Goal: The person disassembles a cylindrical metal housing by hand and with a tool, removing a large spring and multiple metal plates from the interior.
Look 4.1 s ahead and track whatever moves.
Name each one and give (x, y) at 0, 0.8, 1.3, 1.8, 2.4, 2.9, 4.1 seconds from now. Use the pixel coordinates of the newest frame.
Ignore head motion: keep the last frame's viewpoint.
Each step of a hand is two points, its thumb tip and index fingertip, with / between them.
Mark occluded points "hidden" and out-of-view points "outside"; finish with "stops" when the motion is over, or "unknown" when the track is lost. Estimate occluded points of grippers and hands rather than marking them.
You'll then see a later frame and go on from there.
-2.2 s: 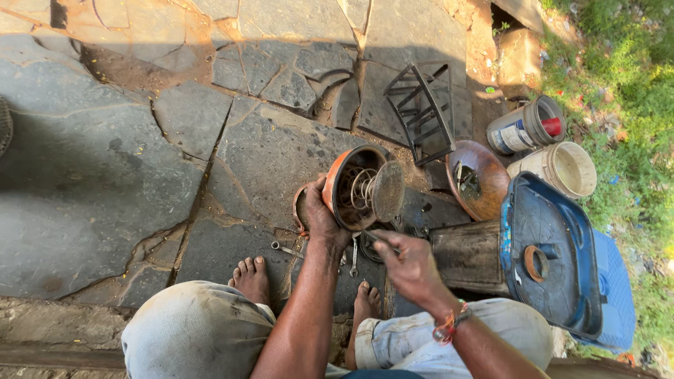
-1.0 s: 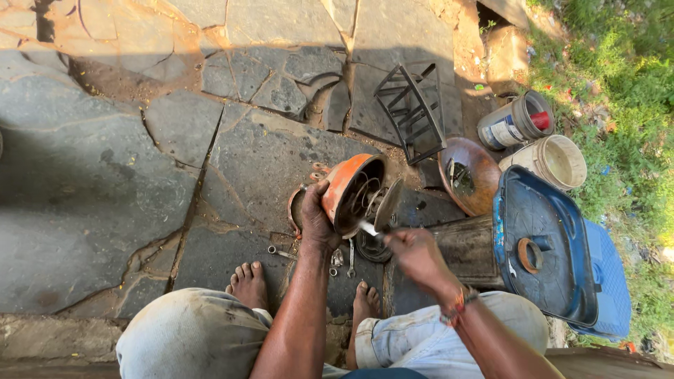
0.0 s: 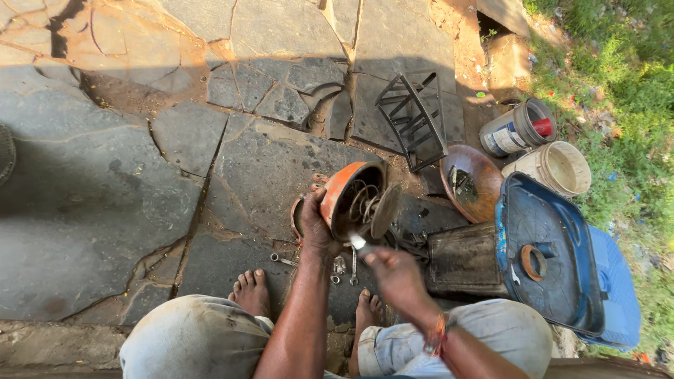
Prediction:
orange metal housing with spring and disc: (356, 201) (349, 196) (357, 202) (348, 201) (348, 195) (381, 210) (355, 221)
metal scraper blade with white end: (363, 247) (390, 228) (392, 236) (350, 249) (410, 238) (423, 170) (380, 149)
left hand: (316, 190)/(340, 182) (310, 190)/(333, 178) (320, 191)/(342, 181) (310, 191)/(334, 181) (303, 191)/(331, 179) (328, 201)/(369, 198) (319, 205)/(335, 199)
right hand: (373, 253)/(366, 254) (390, 241)/(386, 245) (384, 246)/(376, 249) (366, 255)/(353, 259) (420, 259)/(408, 268) (424, 198)/(408, 191) (386, 170)/(379, 182)

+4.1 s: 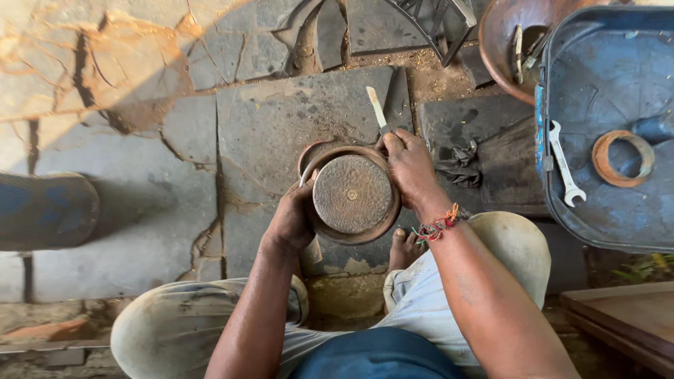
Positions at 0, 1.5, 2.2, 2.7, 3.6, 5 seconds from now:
orange metal housing with spring and disc: (353, 194) (352, 178) (347, 165) (345, 163) (351, 169) (352, 183)
metal scraper blade with white end: (379, 116) (367, 227) (400, 211) (399, 194) (399, 202) (379, 232)
left hand: (314, 177)/(332, 171) (335, 157)/(337, 147) (313, 154)/(330, 148) (318, 152)/(324, 140) (349, 153)/(334, 143) (355, 165)/(341, 152)
right hand: (386, 139)/(379, 152) (384, 223)/(379, 221) (410, 223)/(407, 203) (406, 198)/(396, 184) (396, 197)/(391, 189) (388, 228)/(381, 228)

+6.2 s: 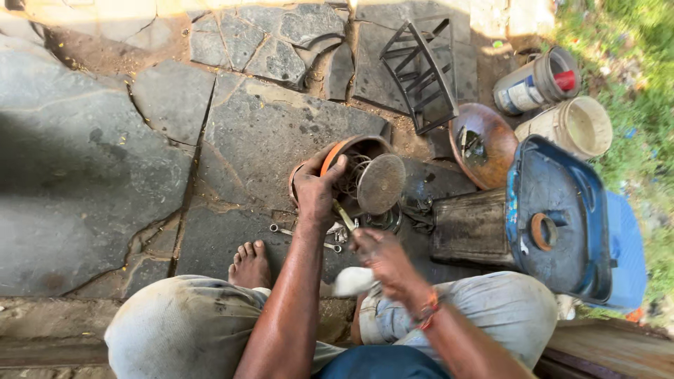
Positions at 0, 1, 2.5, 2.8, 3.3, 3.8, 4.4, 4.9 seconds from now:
orange metal housing with spring and disc: (362, 175) (366, 178) (366, 170) (367, 165) (364, 164) (428, 160) (409, 188) (380, 175)
metal scraper blade with white end: (351, 227) (417, 226) (357, 218) (352, 207) (390, 234) (509, 155) (453, 135) (423, 220)
left hand: (344, 161)/(338, 146) (343, 163)/(342, 143) (327, 153)/(342, 144) (327, 151)/(346, 148) (323, 147)/(336, 136) (404, 181)/(387, 154) (358, 161)/(398, 165) (331, 163)/(368, 151)
right hand: (368, 236)/(363, 238) (424, 231)/(424, 225) (363, 226)/(353, 211) (362, 222)/(353, 206) (392, 237)/(390, 222) (493, 168)/(474, 173) (447, 156)/(442, 157) (428, 231)/(425, 210)

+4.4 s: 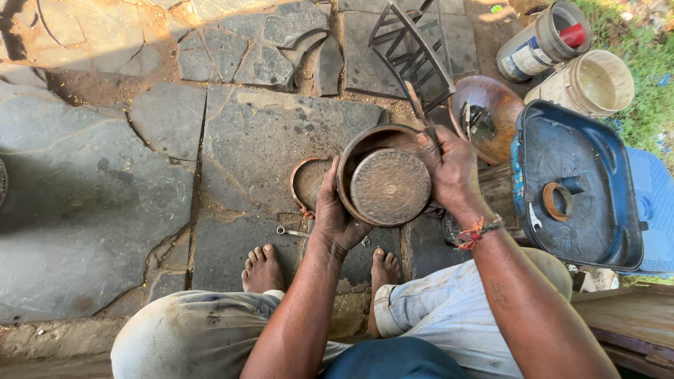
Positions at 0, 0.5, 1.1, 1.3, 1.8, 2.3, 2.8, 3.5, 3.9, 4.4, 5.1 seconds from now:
orange metal housing with spring and disc: (388, 177) (357, 169) (353, 168) (351, 170) (353, 173) (343, 171) (355, 173) (368, 176) (363, 175) (363, 183) (370, 185)
metal scraper blade with white end: (423, 116) (407, 207) (401, 202) (390, 209) (404, 221) (373, 222) (396, 225) (412, 244) (409, 234) (425, 149) (411, 160)
left hand: (330, 159)/(373, 155) (306, 165)/(342, 147) (302, 168)/(333, 149) (301, 167)/(333, 150) (298, 171)/(328, 153) (290, 167)/(329, 152) (310, 162)/(334, 147) (338, 160)/(350, 151) (335, 161)/(351, 161) (318, 163)/(346, 159) (322, 168)/(355, 165)
right hand: (419, 139)/(418, 140) (413, 217)/(408, 196) (409, 213)/(411, 210) (397, 212)/(396, 219) (398, 215)/(400, 222) (375, 224)/(377, 222) (388, 214)/(385, 207) (404, 214)/(400, 218) (393, 216)/(391, 210) (419, 170)/(418, 162) (403, 158)/(416, 156)

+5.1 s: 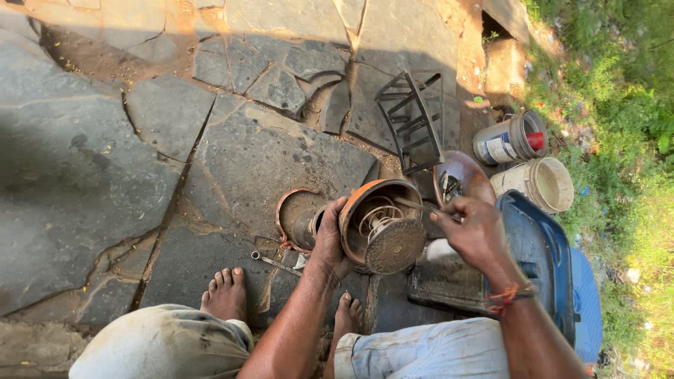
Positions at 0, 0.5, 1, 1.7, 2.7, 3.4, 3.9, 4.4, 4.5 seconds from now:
orange metal housing with spring and disc: (381, 224) (324, 194) (276, 200) (274, 184) (261, 190) (244, 197) (267, 199) (350, 237) (364, 250)
metal scraper blade with white end: (430, 211) (405, 207) (392, 204) (391, 205) (392, 207) (391, 206) (389, 197) (379, 206) (395, 212)
left hand: (338, 197)/(369, 200) (304, 177)/(304, 165) (276, 195)/(261, 186) (294, 198)/(242, 172) (264, 178)/(240, 149) (253, 195)/(215, 170) (271, 195)/(239, 174) (373, 264)/(325, 200) (387, 290)/(330, 206)
right hand: (424, 207)/(434, 207) (411, 215)/(416, 214) (397, 208)/(401, 206) (398, 210)/(401, 207) (395, 211)/(398, 209) (396, 212)/(397, 208) (396, 207)/(390, 206) (386, 225)/(382, 235) (397, 230)/(389, 234)

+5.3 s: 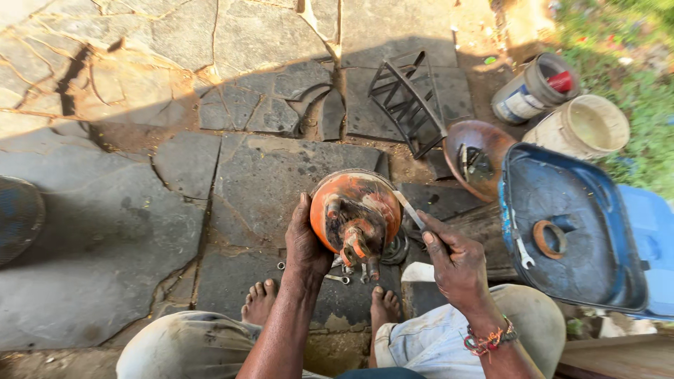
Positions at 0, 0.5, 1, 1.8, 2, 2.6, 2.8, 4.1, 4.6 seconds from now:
orange metal housing with spring and disc: (356, 216) (369, 214) (356, 183) (354, 177) (351, 179) (372, 196) (373, 198) (372, 212) (338, 177)
metal scraper blade with white end: (417, 220) (424, 199) (404, 240) (416, 228) (419, 222) (429, 180) (429, 179) (407, 164) (394, 212)
left hand: (300, 195)/(322, 191) (311, 191)/(342, 186) (307, 192)/(340, 178) (304, 186)/(331, 170) (304, 190)/(328, 172) (318, 183)/(343, 179) (323, 180)/(350, 181) (319, 177)/(359, 177) (298, 189)/(315, 170)
right hand: (426, 236)/(422, 214) (436, 214)/(430, 192) (415, 253)/(409, 236) (425, 240)/(424, 223) (428, 238)/(426, 217) (442, 197)/(437, 179) (438, 191)/(433, 172) (417, 170)/(405, 162) (403, 218)/(398, 202)

